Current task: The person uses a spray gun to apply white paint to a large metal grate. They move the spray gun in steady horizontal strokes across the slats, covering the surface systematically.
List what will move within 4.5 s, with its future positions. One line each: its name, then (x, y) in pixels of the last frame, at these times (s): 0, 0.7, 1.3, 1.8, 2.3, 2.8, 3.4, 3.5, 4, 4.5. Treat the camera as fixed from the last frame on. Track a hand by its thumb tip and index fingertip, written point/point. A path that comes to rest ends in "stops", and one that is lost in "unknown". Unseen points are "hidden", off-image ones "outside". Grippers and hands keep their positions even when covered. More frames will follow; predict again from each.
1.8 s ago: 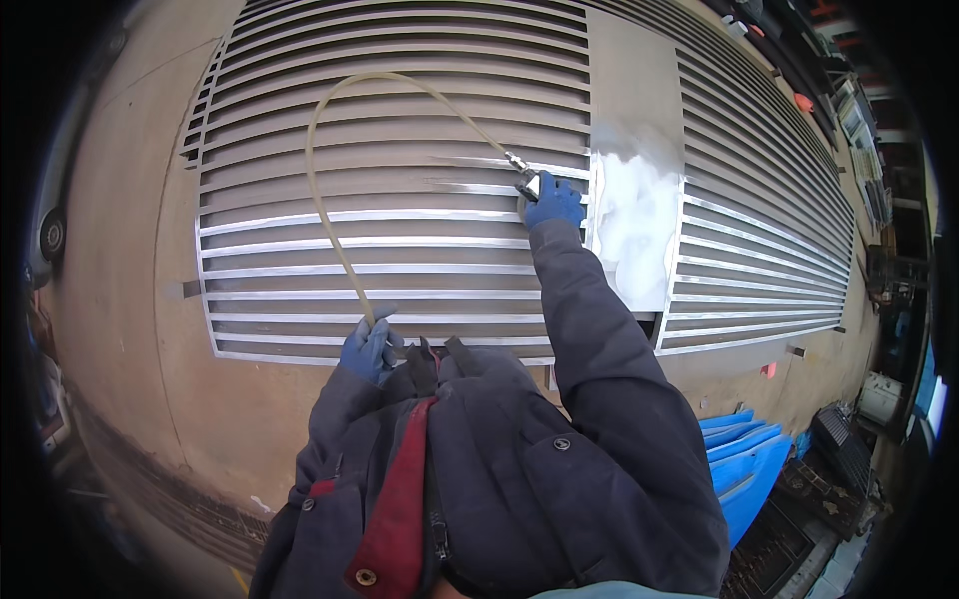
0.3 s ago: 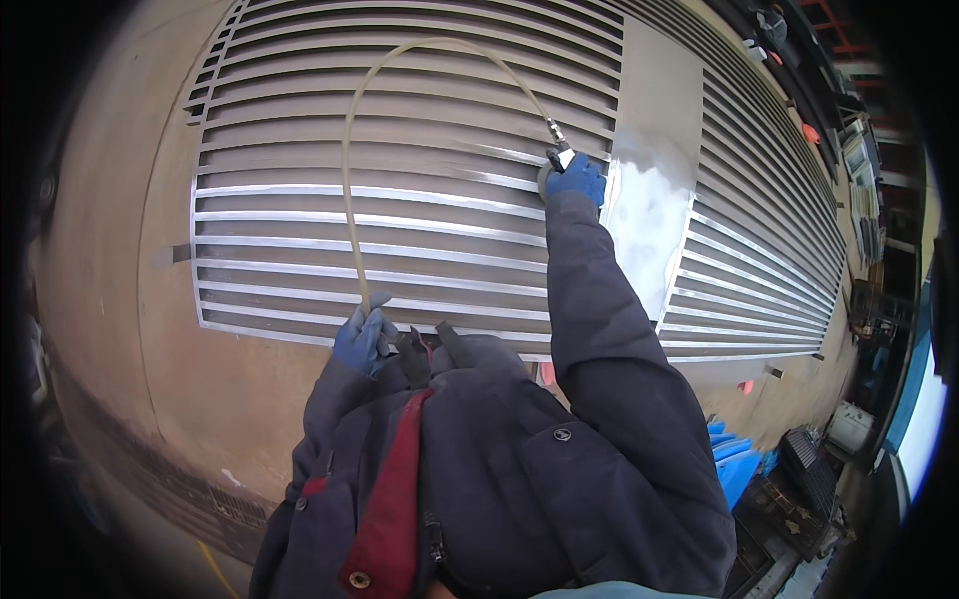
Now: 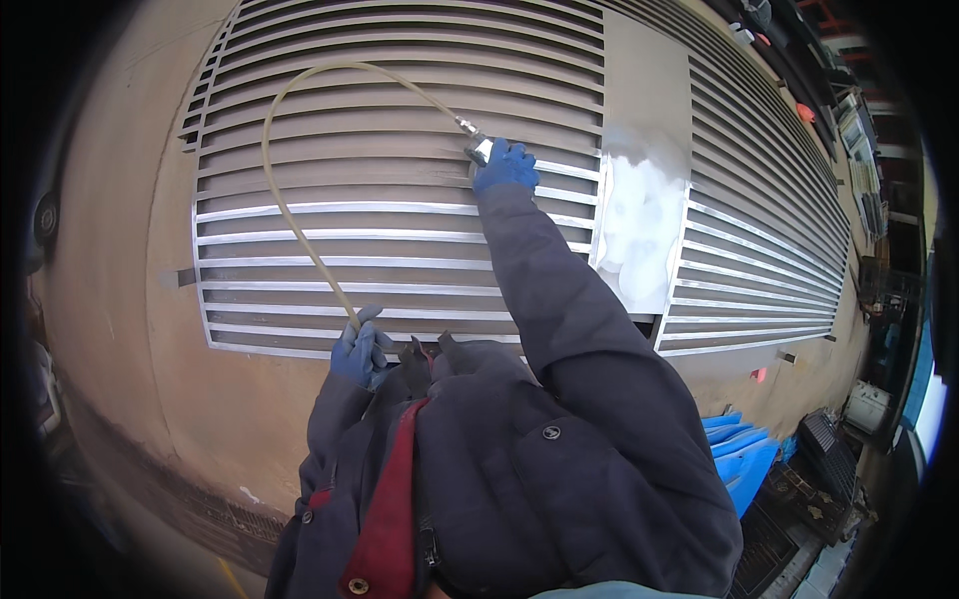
pneumatic sander (handheld air tool): (481, 151) (562, 160) (551, 156) (524, 148) (509, 148) (503, 149) (519, 147) (527, 147) (534, 157) (520, 160)
yellowish air hose: (271, 114) (360, 111) (353, 102) (319, 113) (286, 134) (278, 141) (293, 143) (304, 145) (305, 158) (300, 145)
right hand: (485, 166)/(505, 148) (556, 167)/(576, 159) (547, 165)/(567, 153) (519, 157)/(540, 143) (508, 155)/(525, 134) (506, 158)/(518, 131) (517, 157)/(526, 128) (522, 158)/(533, 128) (532, 171)/(541, 139) (514, 170)/(529, 149)

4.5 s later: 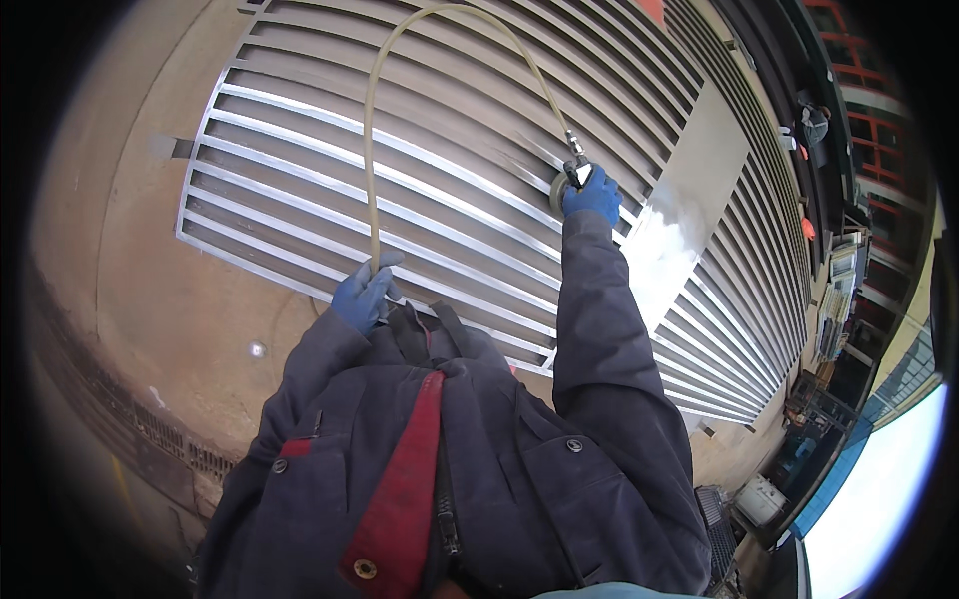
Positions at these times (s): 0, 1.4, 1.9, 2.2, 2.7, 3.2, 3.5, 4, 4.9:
pneumatic sander (handheld air tool): (577, 175) (606, 188) (584, 179) (628, 208) (626, 215) (621, 203) (589, 181) (586, 177) (599, 183)
yellowish air hose: (381, 57) (465, 45) (436, 18) (508, 61) (490, 68) (474, 52) (417, 37) (402, 44) (415, 59)
left hand: (385, 270)/(396, 259) (395, 279)/(405, 270) (394, 271)/(403, 262) (409, 282)/(418, 273) (408, 290)/(419, 277) (408, 283)/(419, 273) (404, 284)/(415, 272) (391, 280)/(403, 268) (397, 276)/(408, 265)
right hand: (568, 182)/(590, 169) (596, 191)/(617, 188) (580, 191)/(599, 180) (622, 212)/(638, 209) (627, 221)/(642, 215) (616, 209)/(634, 199) (591, 191)/(611, 179) stops

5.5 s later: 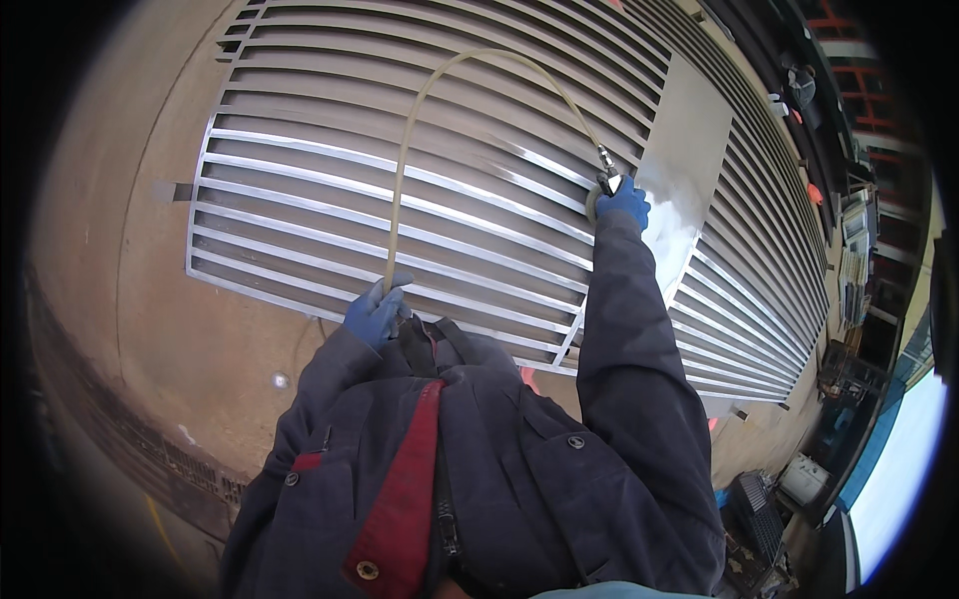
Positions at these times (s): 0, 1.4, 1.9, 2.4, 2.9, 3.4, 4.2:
pneumatic sander (handheld air tool): (608, 184) (473, 145) (555, 164) (507, 144) (412, 114) (522, 140) (351, 111)
yellowish air hose: (421, 96) (266, 72) (340, 72) (283, 72) (216, 68) (295, 58) (152, 105)
left hand: (397, 290)/(408, 279) (362, 303)/(372, 291) (341, 315)/(344, 299) (261, 325)/(265, 295) (239, 308)/(239, 275) (260, 298)/(265, 271) (223, 280)/(229, 257)
right hand: (601, 190)/(619, 181) (487, 164)/(495, 144) (547, 174)/(569, 159) (503, 156)/(531, 146) (424, 131)/(441, 114) (511, 150)/(540, 144) (363, 126)/(375, 102)

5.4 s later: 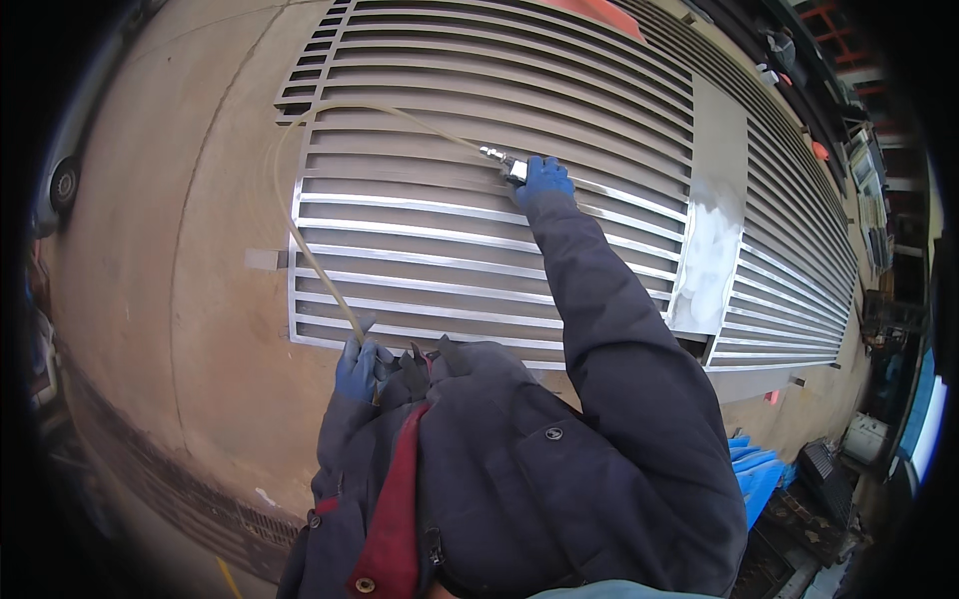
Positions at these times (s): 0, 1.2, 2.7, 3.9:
pneumatic sander (handheld air tool): (517, 172) (580, 194) (572, 176) (470, 162)
yellowish air hose: (279, 147) (356, 127) (348, 130) (246, 156)
left hand: (369, 340)/(371, 319) (392, 330)/(396, 311) (383, 335)/(389, 318) (347, 337)/(358, 325)
right hand: (518, 185)/(534, 166) (575, 207)/(592, 189) (568, 187)/(587, 171) (482, 175)/(491, 154)

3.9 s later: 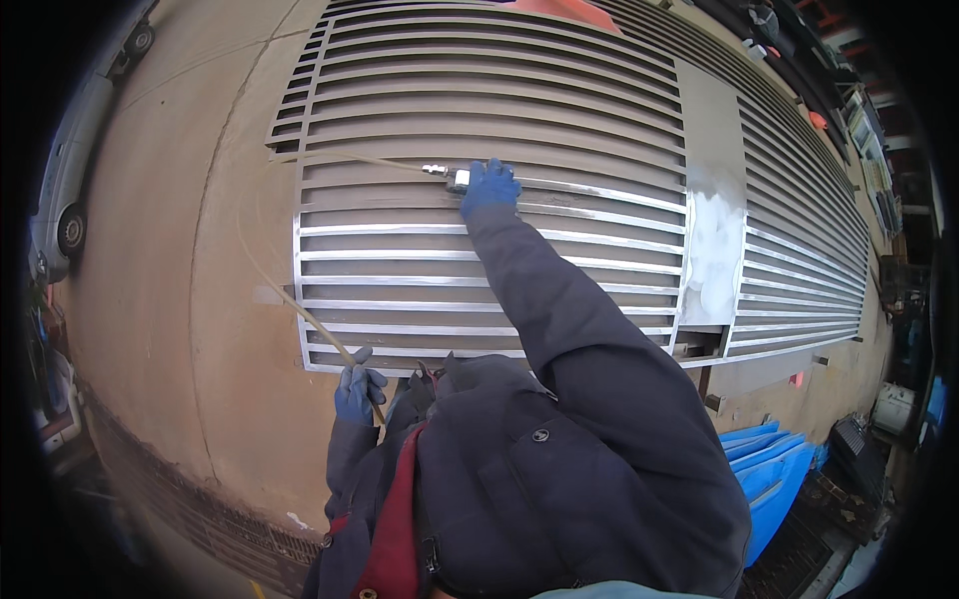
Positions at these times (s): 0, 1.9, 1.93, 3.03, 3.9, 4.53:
pneumatic sander (handheld air tool): (460, 180) (476, 186) (462, 187) (435, 170) (609, 183) (487, 169)
yellowish air hose: (241, 199) (267, 176) (253, 194) (227, 239) (414, 180) (264, 227)
left hand: (356, 363)/(366, 350) (369, 368)/(377, 354) (367, 367)/(376, 354) (356, 378)/(364, 362) (407, 383)/(413, 368) (374, 384)/(377, 366)
right hand: (473, 191)/(479, 169) (493, 200)/(503, 176) (479, 201)/(486, 176) (445, 183)/(450, 159) (604, 194)/(620, 178) (496, 183)/(501, 157)

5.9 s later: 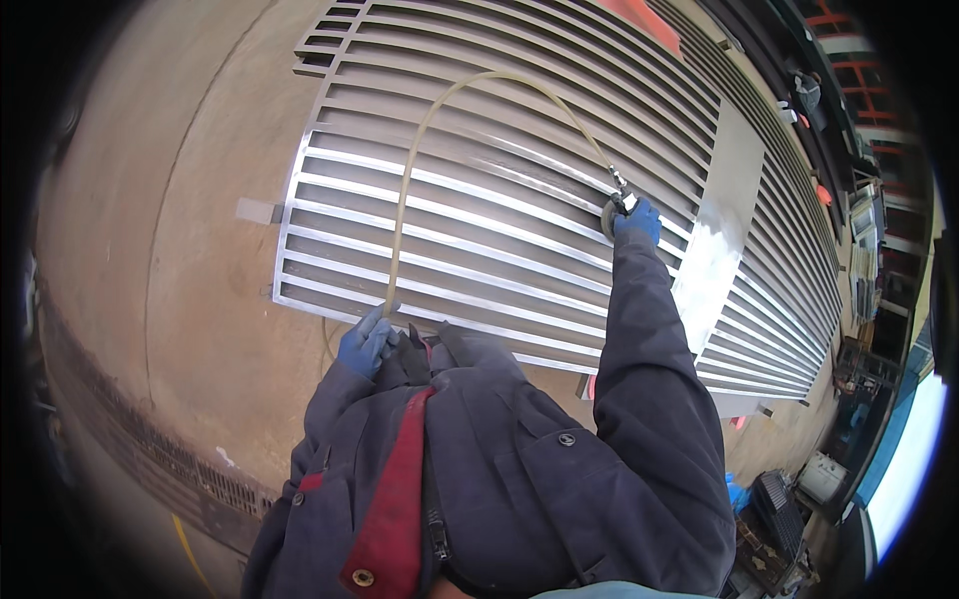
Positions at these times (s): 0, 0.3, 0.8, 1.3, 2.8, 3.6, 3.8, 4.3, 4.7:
pneumatic sander (handheld air tool): (623, 205) (538, 167) (534, 161) (580, 166) (478, 143) (522, 151) (491, 151) (544, 152) (552, 160)
yellowish air hose: (427, 117) (310, 106) (305, 103) (361, 106) (265, 101) (311, 74) (262, 97) (352, 67) (329, 85)
left hand: (382, 321)/(393, 304) (362, 318)/(371, 302) (362, 317)/(370, 300) (365, 324)/(376, 313) (353, 303)/(362, 291) (354, 308)/(363, 293) (351, 307)/(360, 291) (351, 319)/(360, 304) (352, 323)/(361, 307)
right hand: (613, 208)/(634, 202) (535, 179)/(554, 164) (533, 175)/(550, 155) (574, 174)/(595, 163) (489, 161)/(503, 135) (527, 168)/(543, 147) (501, 171)/(514, 143) (542, 166)/(565, 154) (548, 174)/(568, 152)

